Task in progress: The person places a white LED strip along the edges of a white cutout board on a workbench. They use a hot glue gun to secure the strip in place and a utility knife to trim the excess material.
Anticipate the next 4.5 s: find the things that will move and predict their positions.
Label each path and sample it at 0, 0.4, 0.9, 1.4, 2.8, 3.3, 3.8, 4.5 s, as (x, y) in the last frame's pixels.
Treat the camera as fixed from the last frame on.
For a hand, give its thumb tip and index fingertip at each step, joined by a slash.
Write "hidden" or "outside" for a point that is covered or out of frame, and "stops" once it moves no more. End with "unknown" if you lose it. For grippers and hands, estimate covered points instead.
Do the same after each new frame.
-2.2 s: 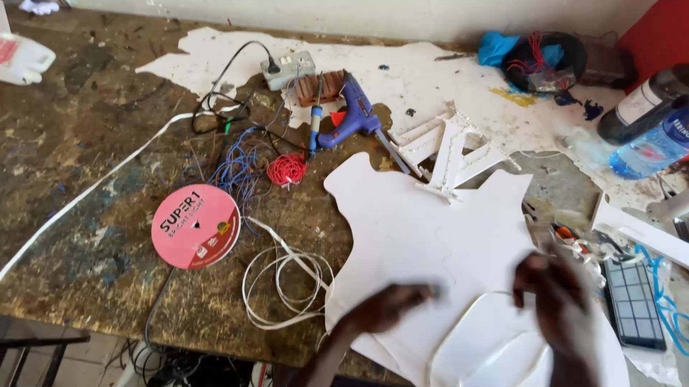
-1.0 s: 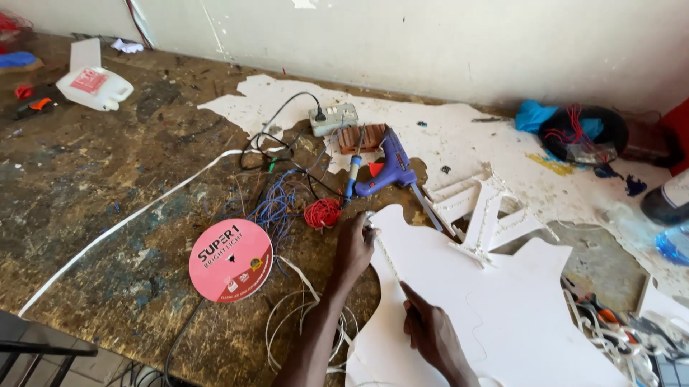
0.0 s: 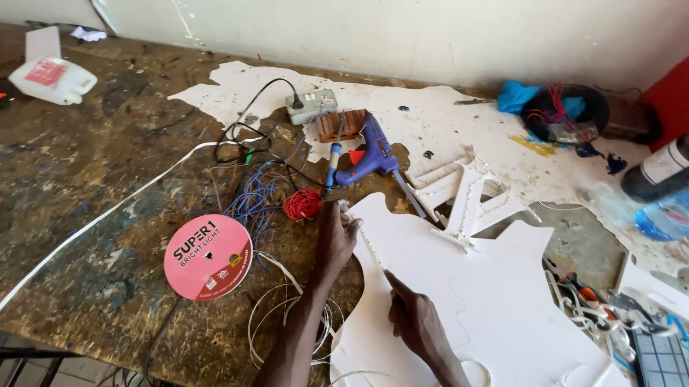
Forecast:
left hand: (360, 222)/(350, 209) (351, 222)/(351, 221) (345, 221)/(356, 219) (349, 216)/(356, 215) (345, 220)/(350, 212) (350, 216)/(351, 215) (365, 227)/(356, 224) (378, 252)/(358, 218)

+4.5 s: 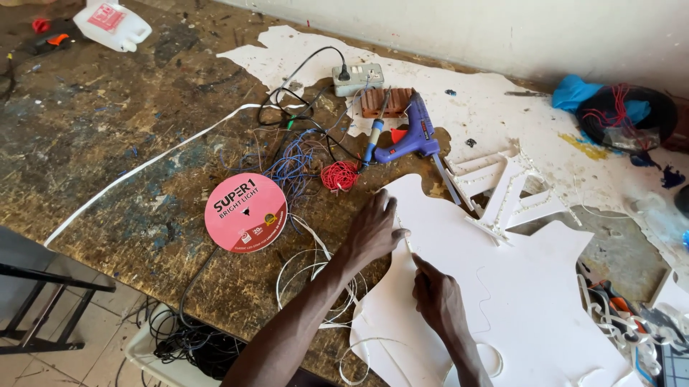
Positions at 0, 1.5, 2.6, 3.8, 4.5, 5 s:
white cutout board: (484, 292) (509, 342) (514, 326) (517, 304) stops
white LED strip: (407, 243) (418, 286) (429, 279) (428, 257) (418, 257) (424, 254)
left hand: (408, 233)/(393, 197) (403, 287)/(401, 254) (391, 308)/(384, 275) (420, 291)/(412, 297) (387, 292)/(384, 303) (387, 298)/(380, 305)
right hand: (421, 277)/(412, 255) (422, 343)/(434, 310) (399, 357)/(412, 309) (442, 240)/(437, 231) (439, 251)/(440, 236) (422, 284)/(412, 263)

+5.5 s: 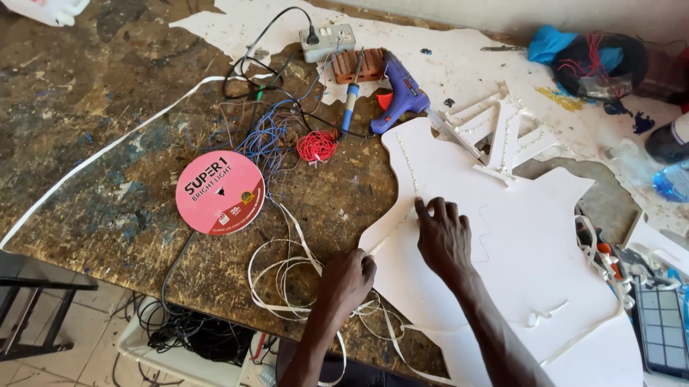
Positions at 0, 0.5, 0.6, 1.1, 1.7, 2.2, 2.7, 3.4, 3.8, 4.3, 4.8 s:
white LED strip: (404, 219) (397, 223) (395, 227) (398, 223) (394, 228) (389, 235) (387, 232) (384, 234) (386, 263) (393, 274) (395, 278)
left hand: (372, 264)/(367, 270) (374, 265)/(366, 273) (373, 265)/(367, 272) (361, 271)/(355, 252) (363, 274)/(361, 273) (366, 287)/(371, 271) (371, 257)/(369, 255) (374, 257)/(368, 253) (371, 255)/(372, 253) (370, 273)/(382, 266) (364, 276)/(384, 268)
right hand: (423, 222)/(417, 203) (433, 236)/(411, 214) (426, 249)/(400, 228) (416, 258)/(386, 243) (388, 270)/(377, 251) (371, 287)/(372, 266) (388, 285)/(385, 265) (395, 278)/(391, 267) (419, 299)/(413, 290) (428, 312)/(417, 295) (424, 315)/(413, 296)

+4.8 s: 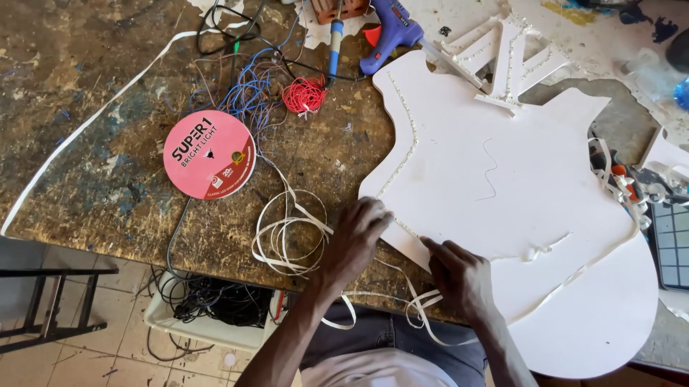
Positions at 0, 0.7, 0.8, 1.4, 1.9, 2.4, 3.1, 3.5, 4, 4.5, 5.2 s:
white cutout board: (506, 196) (506, 196) (506, 193) (488, 171) stops
white LED strip: (402, 224) (386, 207) (385, 202) (390, 177) (396, 184) (400, 190) (391, 180) (394, 181) (411, 202) (420, 212) (396, 185)
left hand: (370, 225)/(390, 214) (414, 256)/(403, 220) (408, 250)/(403, 215) (378, 190)/(380, 168) (381, 193)/(382, 163) (382, 197)/(391, 167) (401, 238)/(423, 214) (409, 238)/(424, 213) (409, 227)/(404, 188) (407, 229)/(414, 199) (424, 225)/(423, 225)
right hand: (434, 257)/(421, 239) (435, 258)/(423, 241) (435, 251)/(422, 234) (413, 208)/(401, 195) (439, 245)/(431, 222) (443, 241)/(432, 225) (445, 240)/(434, 226) (442, 243)/(434, 230) (444, 244)/(433, 229) (445, 240)/(434, 229) (443, 239)/(439, 233)

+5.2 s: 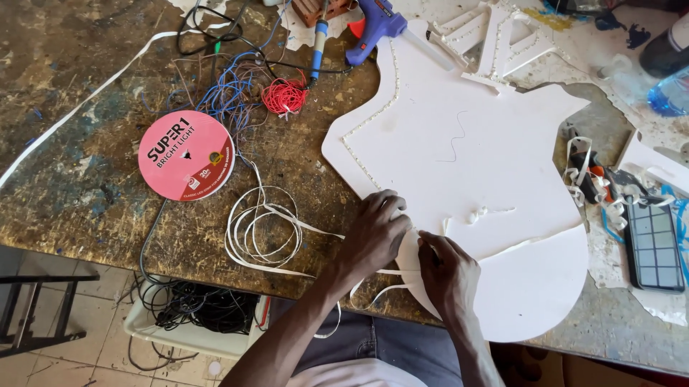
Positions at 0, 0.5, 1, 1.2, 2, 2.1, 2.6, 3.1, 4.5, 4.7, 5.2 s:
white LED strip: (377, 187) (373, 182) (375, 180) (410, 233) (410, 230) stops
left hand: (405, 228)/(404, 227) (406, 221)/(401, 221) (404, 227)/(404, 223) (407, 227)/(403, 222) (415, 247)/(404, 222) (415, 246)/(407, 221) (402, 279)/(395, 254) (404, 273)/(397, 247) (410, 247)/(413, 236) (411, 261)/(416, 235) (412, 278)/(393, 240)
right hand: (423, 242)/(419, 236) (412, 260)/(408, 236) (409, 265)/(407, 238) (412, 273)/(412, 250) (419, 284)/(412, 251) (416, 285)/(413, 254) (437, 311)/(441, 286) (455, 308)/(453, 299) (424, 284)/(416, 274) (424, 286)/(416, 275) (562, 287)/(577, 272)

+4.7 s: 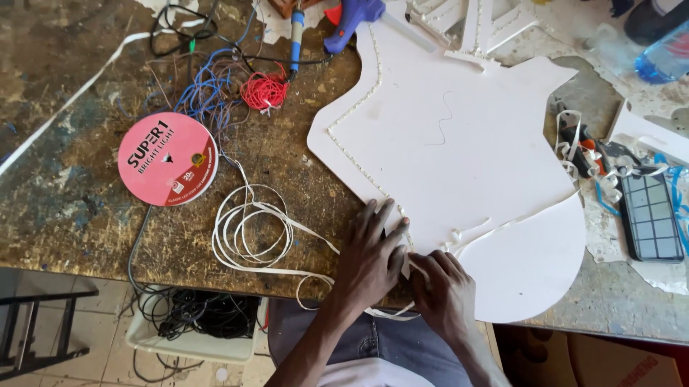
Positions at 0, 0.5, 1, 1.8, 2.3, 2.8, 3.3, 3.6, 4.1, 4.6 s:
white cutout board: (453, 154) (453, 154) (454, 164) (475, 184) (451, 152) (488, 118) (432, 146) (423, 140) (422, 131) (422, 131)
white LED strip: (399, 209) (399, 211) (399, 211) (426, 224) (403, 214) (403, 195) (366, 181) (355, 179) (362, 211) (362, 212)
left hand: (403, 246)/(406, 220) (404, 263)/(383, 227) (393, 270)/(383, 235) (455, 266)/(447, 279) (420, 267)/(429, 251) (410, 248)/(415, 239) (375, 219)/(360, 195) (358, 237)/(351, 211) (358, 259)/(356, 237) (368, 242)/(361, 230)
right hand: (418, 271)/(409, 261) (557, 261)/(571, 245) (476, 284)/(488, 257) (482, 333)/(462, 297) (436, 337)/(422, 296) (408, 305)/(402, 275) (385, 282)/(373, 248) (372, 270)/(361, 254) (448, 273)/(436, 258) (563, 251)/(553, 216)

